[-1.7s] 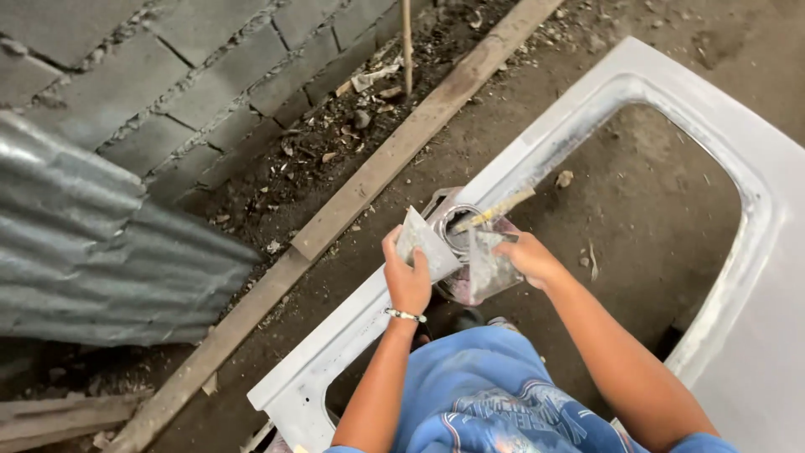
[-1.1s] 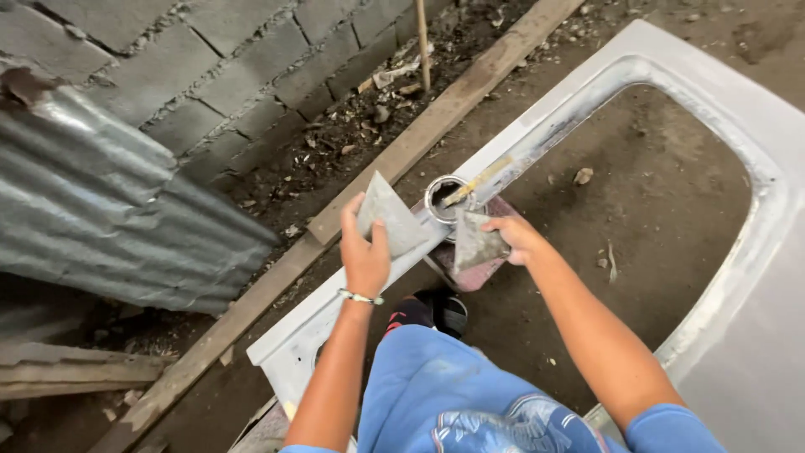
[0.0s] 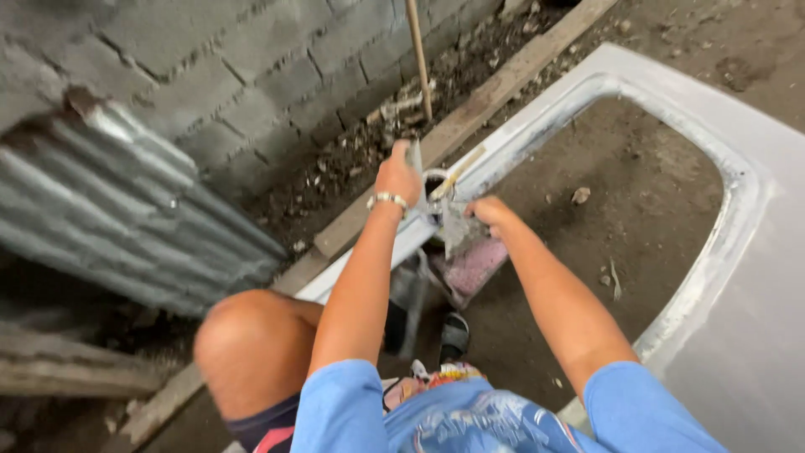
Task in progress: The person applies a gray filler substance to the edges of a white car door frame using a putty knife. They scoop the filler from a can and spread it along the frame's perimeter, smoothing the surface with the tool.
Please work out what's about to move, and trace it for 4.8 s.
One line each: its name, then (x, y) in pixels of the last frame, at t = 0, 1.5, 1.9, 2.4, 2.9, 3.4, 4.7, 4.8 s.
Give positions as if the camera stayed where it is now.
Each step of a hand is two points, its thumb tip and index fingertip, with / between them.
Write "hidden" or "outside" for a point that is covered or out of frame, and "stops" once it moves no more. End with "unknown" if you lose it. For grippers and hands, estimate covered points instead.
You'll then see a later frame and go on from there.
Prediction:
light gray triangular putty spreader: (414, 170) (444, 184) (430, 186) (471, 164) (572, 153) (618, 161) (607, 163) (599, 161)
stained gray triangular putty spreader: (459, 229) (474, 267) (454, 270) (481, 242) (567, 223) (611, 227) (601, 220) (590, 220)
left hand: (410, 166)/(410, 142) (436, 168)/(447, 152) (425, 173)/(437, 163) (469, 149)/(484, 141) (572, 138)/(588, 130) (619, 146)/(635, 136) (613, 142)/(629, 134) (601, 141)/(617, 133)
right hand: (467, 213)/(470, 213) (484, 259)/(486, 256) (472, 260)/(475, 254) (502, 230)/(505, 237) (596, 213)/(597, 224) (638, 216)/(641, 217) (625, 207)/(634, 209) (615, 211)/(625, 212)

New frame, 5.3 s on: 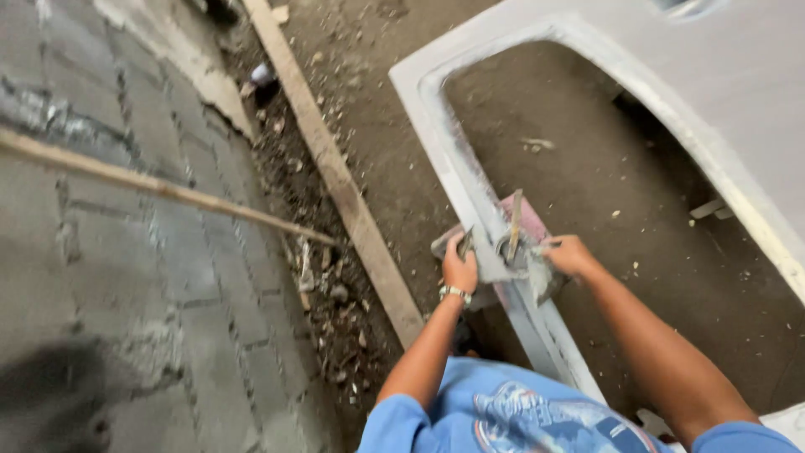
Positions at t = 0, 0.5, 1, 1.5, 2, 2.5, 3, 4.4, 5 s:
light gray triangular putty spreader: (487, 258) (476, 251) (506, 247) (511, 219) (503, 85) outside outside (575, 38) (549, 57)
stained gray triangular putty spreader: (541, 272) (534, 259) (550, 244) (544, 233) (531, 111) (566, 30) (592, 11) (545, 60) (531, 56)
small open can of gray filler: (513, 253) (513, 253) (514, 218) (522, 195) (518, 53) outside (560, 19) stops
wooden stir stick: (516, 223) (516, 223) (512, 194) (526, 162) (523, 9) outside outside stops
left hand: (469, 250)/(462, 234) (461, 244)/(459, 242) (500, 233)/(499, 230) (508, 206)/(504, 203) (496, 75)/(495, 72) outside outside (565, 16)/(592, 40) (545, 35)/(565, 57)
right hand: (543, 253)/(541, 244) (540, 244)/(541, 244) (551, 227)/(549, 231) (548, 224)/(544, 223) (540, 94)/(540, 90) (574, 19)/(579, 28) outside/(608, 5) (548, 70)/(579, 40) (505, 78)/(529, 54)

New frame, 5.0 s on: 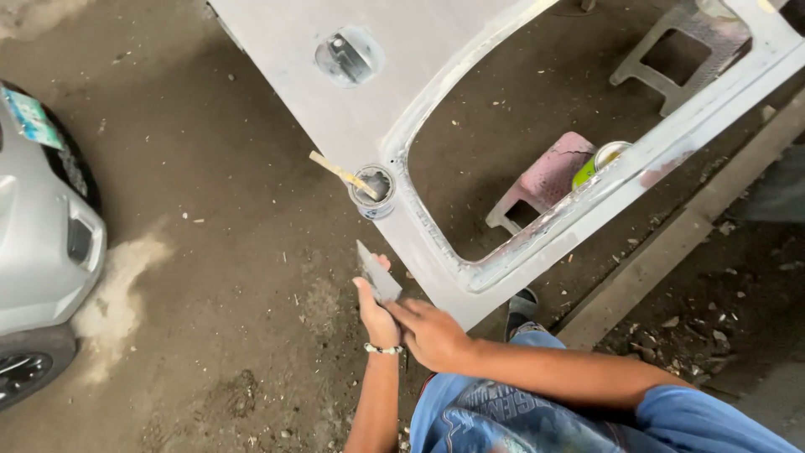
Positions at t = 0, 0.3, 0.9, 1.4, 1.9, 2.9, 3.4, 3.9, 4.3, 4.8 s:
light gray triangular putty spreader: (377, 274) (358, 309) (391, 300) (392, 374) (360, 353) (387, 351) (427, 311) (467, 272) (465, 243) (463, 203)
stained gray triangular putty spreader: (390, 292) (386, 301) (393, 358) (368, 347) (391, 376) (417, 358) (466, 304) (479, 279) (488, 254) (515, 248)
left hand: (355, 280)/(377, 258) (351, 314)/(354, 305) (395, 299)/(414, 294) (388, 352)/(406, 352) (341, 362)/(344, 361) (409, 363)/(391, 364) (508, 325)/(435, 288) (491, 281)/(448, 260) (479, 242)/(447, 225) (446, 211)/(459, 184)
right hand: (411, 325)/(386, 295) (399, 313)/(384, 287) (430, 356)/(393, 357) (410, 369)/(372, 353) (428, 366)/(387, 377) (432, 359)/(410, 346) (470, 304)/(452, 296) (482, 288)/(463, 271) (494, 271)/(471, 247) (511, 247)/(495, 214)

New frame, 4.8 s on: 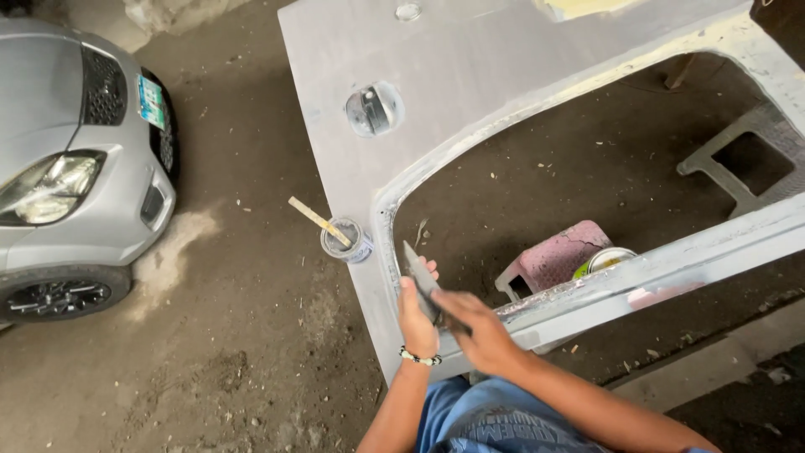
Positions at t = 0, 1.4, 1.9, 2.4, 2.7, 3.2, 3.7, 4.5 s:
light gray triangular putty spreader: (419, 277) (428, 316) (418, 324) (404, 328) (395, 315) (365, 343) (353, 350) (342, 350)
stained gray triangular putty spreader: (450, 320) (453, 356) (449, 368) (422, 377) (405, 347) (379, 351) (374, 377) (353, 358)
left hand: (401, 280)/(420, 262) (403, 313)/(437, 303) (392, 316)/(429, 307) (377, 328)/(411, 311) (371, 323)/(400, 302) (340, 333)/(366, 309) (331, 361)/(361, 331) (333, 366)/(353, 340)
right hand: (449, 319)/(436, 288) (457, 370)/(440, 328) (458, 373)/(437, 333) (438, 380)/(407, 345) (417, 360)/(396, 324) (391, 360)/(364, 326) (395, 386)/(358, 360) (365, 366)/(337, 337)

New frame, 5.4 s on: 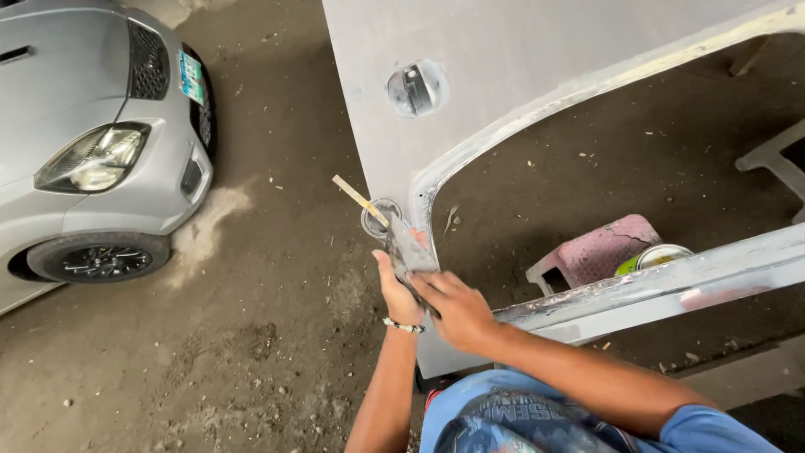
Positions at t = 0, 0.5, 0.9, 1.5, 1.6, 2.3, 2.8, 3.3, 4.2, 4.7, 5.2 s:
light gray triangular putty spreader: (407, 245) (417, 257) (418, 270) (440, 277) (431, 304) (431, 292) (421, 280) (425, 314) (349, 329) (370, 311) (366, 313)
stained gray triangular putty spreader: (419, 294) (426, 246) (430, 327) (433, 333) (440, 333) (480, 334) (491, 278) (442, 293) (378, 270) (389, 265) (396, 307)
wooden stir stick: (360, 200) (360, 200) (360, 200) (360, 200) (360, 200) (360, 200) (360, 200) (360, 200) (360, 200) (315, 240) (315, 264)
left hand: (380, 251)/(415, 229) (407, 252)/(416, 239) (413, 265)/(426, 257) (441, 271)/(465, 281) (430, 279)/(457, 288) (431, 282)/(440, 292) (409, 253)/(401, 251) (410, 288)/(405, 292) (323, 312)/(342, 306) (355, 307)/(364, 301) (349, 304)/(355, 299)
right hand: (440, 296)/(415, 266) (440, 262)/(427, 230) (449, 326)/(417, 299) (464, 331)/(421, 317) (473, 290)/(448, 265) (473, 308)/(478, 303) (504, 284)/(502, 271) (455, 288)/(454, 275) (349, 220)/(356, 212) (366, 215)/(375, 213) (381, 251)/(384, 237)

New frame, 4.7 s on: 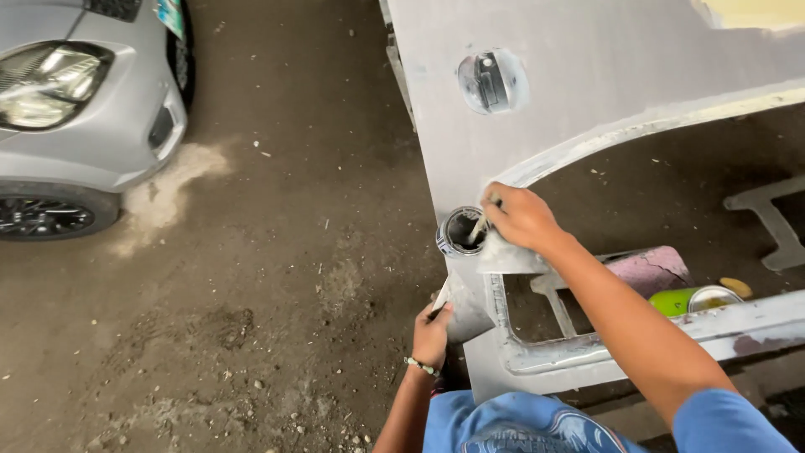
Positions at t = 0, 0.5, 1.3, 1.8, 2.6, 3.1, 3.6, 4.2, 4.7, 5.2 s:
light gray triangular putty spreader: (463, 311) (460, 313) (444, 327) (436, 322) (431, 309) (408, 291) (401, 274) (394, 265) (401, 254) (397, 254)
stained gray triangular putty spreader: (507, 257) (528, 297) (521, 302) (544, 319) (506, 292) (519, 299) (536, 322) (506, 374) (524, 358) (469, 305)
wooden stir stick: (482, 223) (501, 252) (505, 266) (519, 284) (490, 262) (490, 267) (491, 279) (449, 344) (471, 314) (453, 270)
left hand: (448, 307)/(453, 302) (442, 304)/(445, 300) (429, 321)/(429, 322) (419, 317)/(420, 320) (412, 305)/(415, 304) (388, 287)/(389, 285) (372, 267)/(380, 270) (366, 258)/(372, 257) (368, 247)/(378, 247) (366, 248)/(376, 249)
right hand: (483, 207)/(487, 206) (511, 240)/(507, 227) (499, 246)/(493, 238) (516, 262)/(506, 251) (486, 243)/(479, 237) (513, 239)/(503, 236) (526, 250)/(515, 238) (487, 333)/(467, 313) (507, 286)/(495, 269) (462, 253)/(456, 244)

